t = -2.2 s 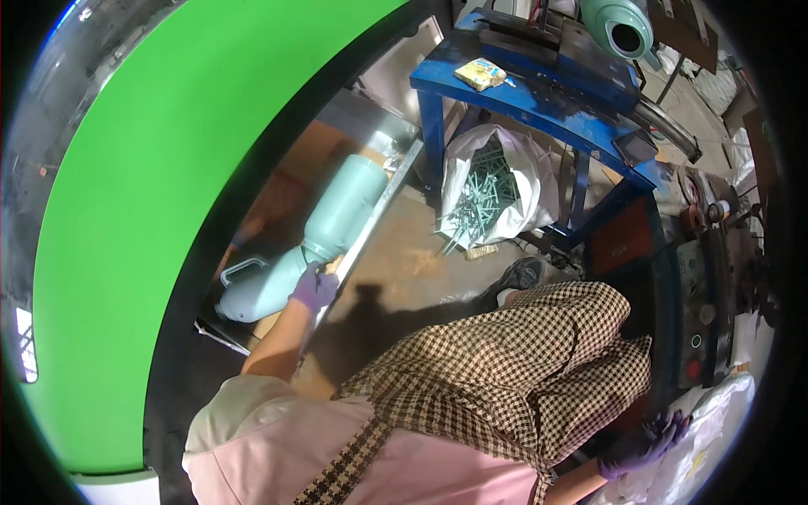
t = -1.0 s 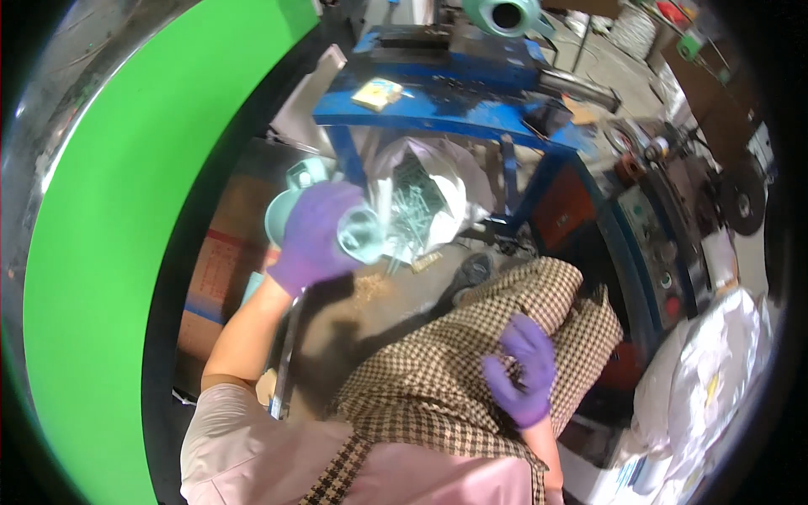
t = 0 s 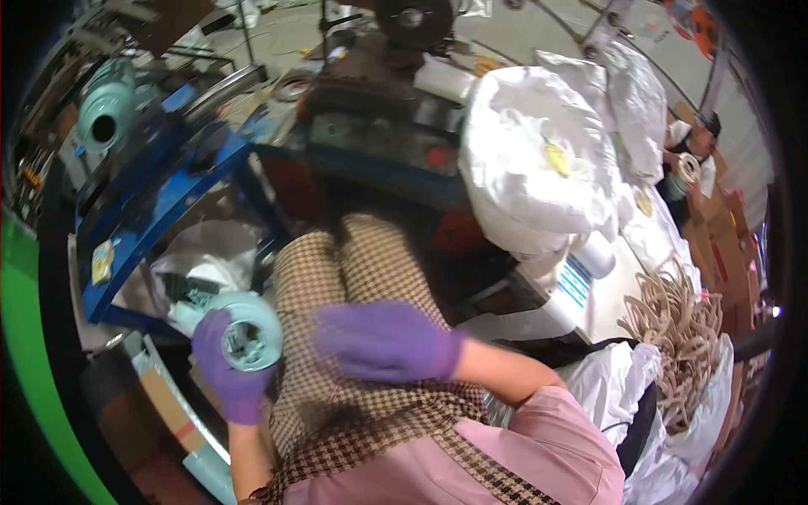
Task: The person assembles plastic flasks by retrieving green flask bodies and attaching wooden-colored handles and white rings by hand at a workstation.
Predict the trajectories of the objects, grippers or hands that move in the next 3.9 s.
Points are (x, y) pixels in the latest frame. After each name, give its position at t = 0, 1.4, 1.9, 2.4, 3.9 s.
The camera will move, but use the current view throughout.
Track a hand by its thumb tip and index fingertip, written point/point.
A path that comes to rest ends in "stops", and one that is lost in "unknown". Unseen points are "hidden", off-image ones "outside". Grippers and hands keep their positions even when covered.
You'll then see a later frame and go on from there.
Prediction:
mint green flask body: (240, 326) (222, 322) (160, 274) (180, 304) (259, 295)
yellow-handled trimming knife: (555, 158) (366, 364) (519, 195) (550, 117) (559, 142)
left hand: (271, 344)/(233, 320) (332, 345)/(300, 325) (154, 288)/(119, 274) (176, 334)/(132, 316) (331, 332)/(312, 302)
right hand: (361, 351)/(333, 322) (341, 361)/(336, 378) (497, 239)/(486, 211) (550, 137)/(552, 130) (349, 362)/(331, 346)

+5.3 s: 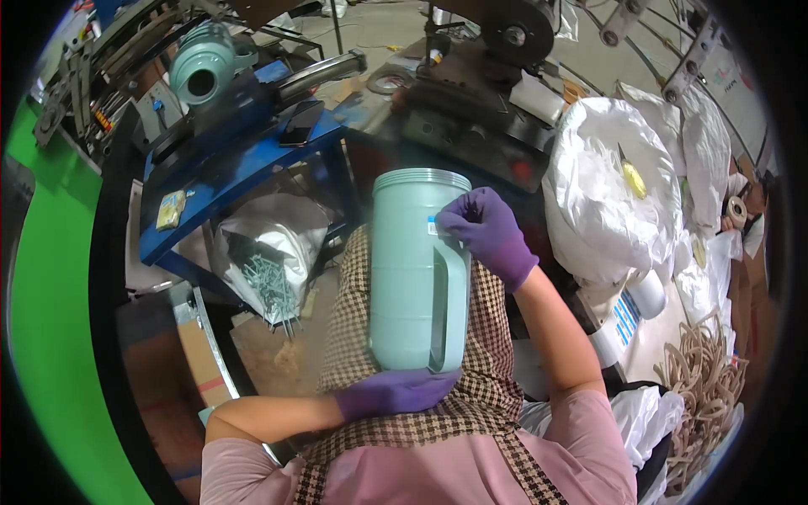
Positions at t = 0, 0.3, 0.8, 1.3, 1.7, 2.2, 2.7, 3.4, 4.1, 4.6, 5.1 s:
mint green flask body: (419, 271) (377, 273) (169, 291) (174, 120) (201, 49) (206, 74) stops
mint green flask body: (205, 63) (205, 63) (202, 67) (521, 304) (457, 303) (396, 314) (421, 58) (514, 33) stops
mint green flask body: hidden hidden hidden hidden hidden hidden hidden hidden (244, 440) (180, 377) (292, 314)
small blue and white sticker: (433, 226) (411, 190) hidden hidden hidden hidden hidden hidden hidden hidden hidden
left hand: (428, 384)/(453, 374) (363, 382)/(362, 340) (192, 385)/(171, 363) (178, 196)/(137, 167) (207, 84)/(231, 62) (375, 249)/(385, 175) (318, 95)/(306, 74) (515, 101)/(495, 45) (257, 476)/(260, 465) (198, 382)/(167, 369) (374, 355)/(355, 287)
right hand: (449, 224)/(456, 211) (434, 173)/(448, 162) (218, 116)/(220, 97) (650, 251)/(625, 216) (561, 239)/(540, 226) (404, 229)/(431, 143) (448, 270)/(445, 262) (435, 273)/(429, 271) (461, 260)/(457, 249) (447, 280)/(441, 269) (360, 352)/(361, 338)

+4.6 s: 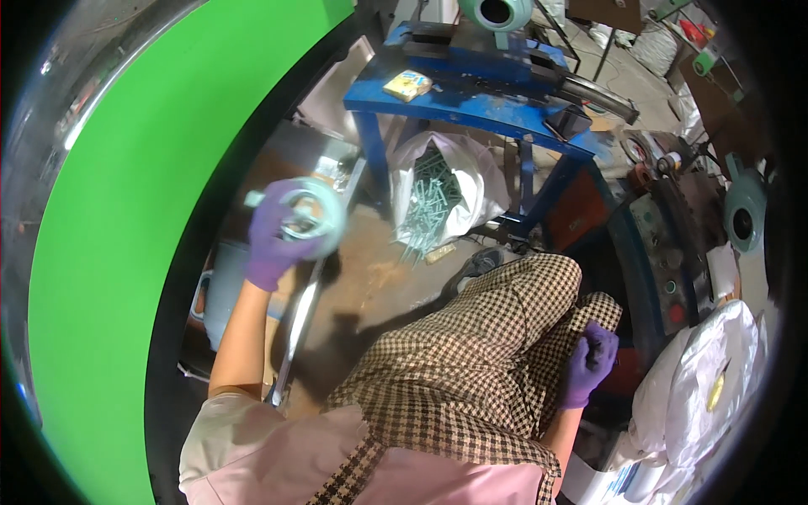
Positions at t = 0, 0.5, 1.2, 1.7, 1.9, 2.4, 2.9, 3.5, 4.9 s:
mint green flask body: (307, 217) (493, 266) (474, 179) (498, 280) (517, 282) (520, 271) (508, 252) (576, 288) (595, 311)
white plastic ring: hidden hidden hidden hidden (666, 361) (557, 323) (536, 303) hidden hidden
left hand: (319, 236)/(302, 201) (503, 350)/(552, 291) (442, 193)/(411, 119) (460, 310)/(463, 215) (492, 325)/(507, 269) (508, 319)/(532, 260) (518, 328)/(565, 275) (531, 352)/(561, 316) (488, 395)/(518, 413)
right hand: (582, 341)/(587, 329) (489, 337)/(501, 327) (695, 406)/(704, 398) (722, 387)/(729, 382) (674, 378)/(683, 360) (540, 343)/(550, 323) (517, 324)/(522, 311) (551, 398)/(559, 378) (623, 279)/(654, 262)

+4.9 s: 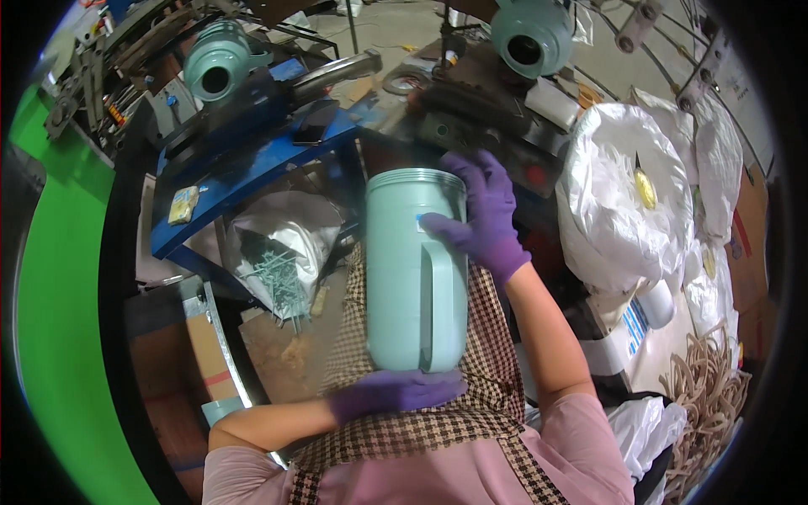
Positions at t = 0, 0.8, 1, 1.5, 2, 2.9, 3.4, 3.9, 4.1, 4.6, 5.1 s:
mint green flask body: (221, 61) (210, 61) (310, 169) (459, 324) (423, 324) (314, 109) (541, 27) (532, 33) stops
mint green flask body: (532, 35) (532, 35) (532, 35) (532, 35) (532, 35) (597, 267) (514, 358) (576, 366) (527, 325) (412, 294) (403, 294)
mint green flask body: (415, 271) (182, 280) (152, 217) (218, 52) (219, 61) stops
left hand: (425, 386)/(460, 381) (211, 378)/(183, 359) (168, 310)/(140, 288) (233, 99)/(240, 57) (382, 177)/(407, 104) (235, 201)/(204, 156) (530, 78)/(512, 32) (541, 313)/(572, 258) (519, 218)/(508, 166) (393, 176)/(406, 184) (363, 171)/(377, 170)
right hand: (442, 209)/(459, 169) (234, 122)/(233, 100) (411, 230)/(430, 202) (524, 271)/(534, 257) (445, 218)/(445, 154) (587, 353)/(618, 346) (519, 349)/(547, 335) (539, 281)/(552, 242) (596, 277)/(616, 226) (710, 341)/(705, 349) (724, 361)/(733, 347)

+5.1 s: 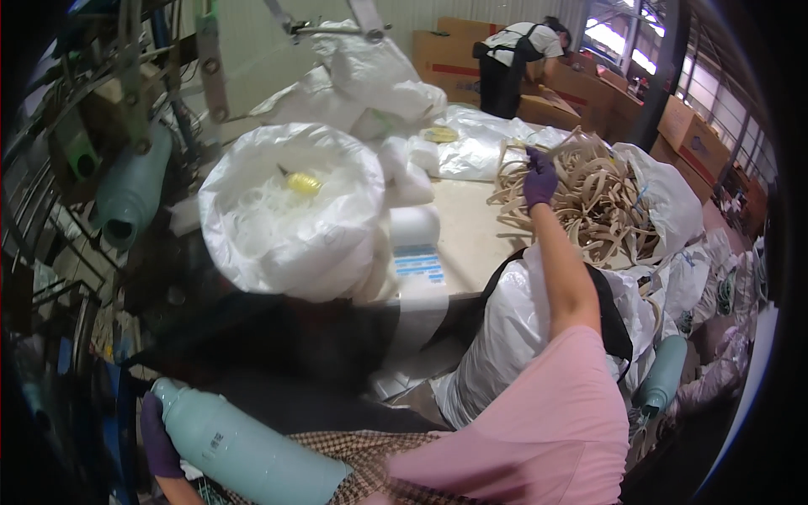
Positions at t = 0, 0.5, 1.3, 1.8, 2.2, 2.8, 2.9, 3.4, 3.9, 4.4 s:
mint green flask body: (133, 187) (133, 187) (133, 187) (133, 187) (133, 187) (133, 187) (133, 187) (125, 192) (240, 425) (247, 419)
mint green flask body: (246, 448) (226, 469) (219, 491) (211, 483) (299, 361) (503, 118) stops
beige curved flask handle: (520, 154) (114, 328) (107, 370) (84, 382) (305, 419) hidden hidden hidden hidden hidden
left hand: (148, 399)/(156, 385) (115, 424)/(147, 383) (180, 499)/(181, 487) (115, 456)/(102, 419) outside/(190, 492) (222, 456)/(217, 449) (209, 456)/(194, 446) unknown
right hand: (535, 162)/(529, 146) (186, 332)/(160, 306) (201, 389)/(164, 327) (134, 367)/(125, 367) (337, 248)/(317, 239) (469, 124)/(465, 114) (384, 149)/(379, 131) (135, 236)/(115, 194) (337, 456)/(313, 466) (345, 459)/(318, 465)

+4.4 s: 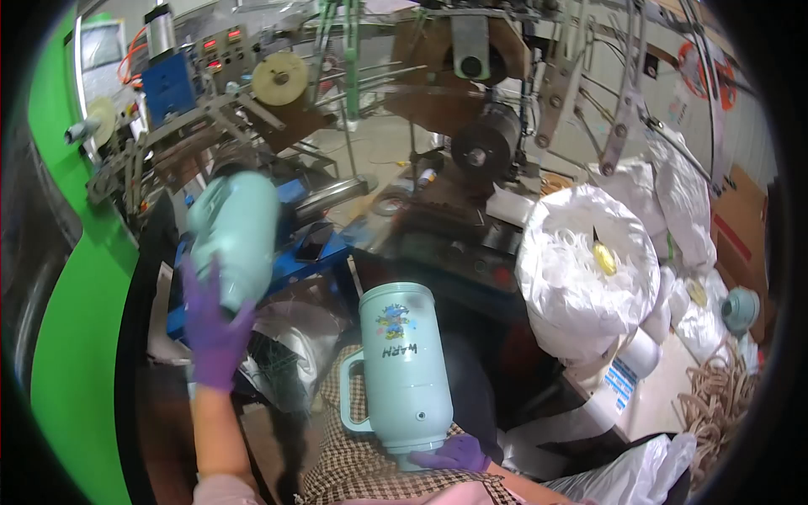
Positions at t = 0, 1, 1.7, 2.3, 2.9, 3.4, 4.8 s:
mint green flask body: (404, 369) (388, 367) (352, 329) (373, 391) (373, 392) (394, 392) (408, 381)
mint green flask body: (237, 237) (482, 149) stops
beige curved flask handle: hidden hidden hidden (686, 383) (711, 288) (422, 250) (380, 254)
left hand: (243, 304)/(214, 255) (470, 251)/(478, 209) (334, 347)/(331, 296) (350, 291)/(369, 291) (335, 298)/(342, 286) (343, 287)/(381, 297) (370, 303)/(374, 291)
right hand: (425, 458)/(408, 442) (402, 465)/(391, 439) (664, 341)/(677, 324) (683, 390)/(685, 394) (689, 317)/(707, 296) (467, 299)/(454, 309) (445, 292)/(433, 280)

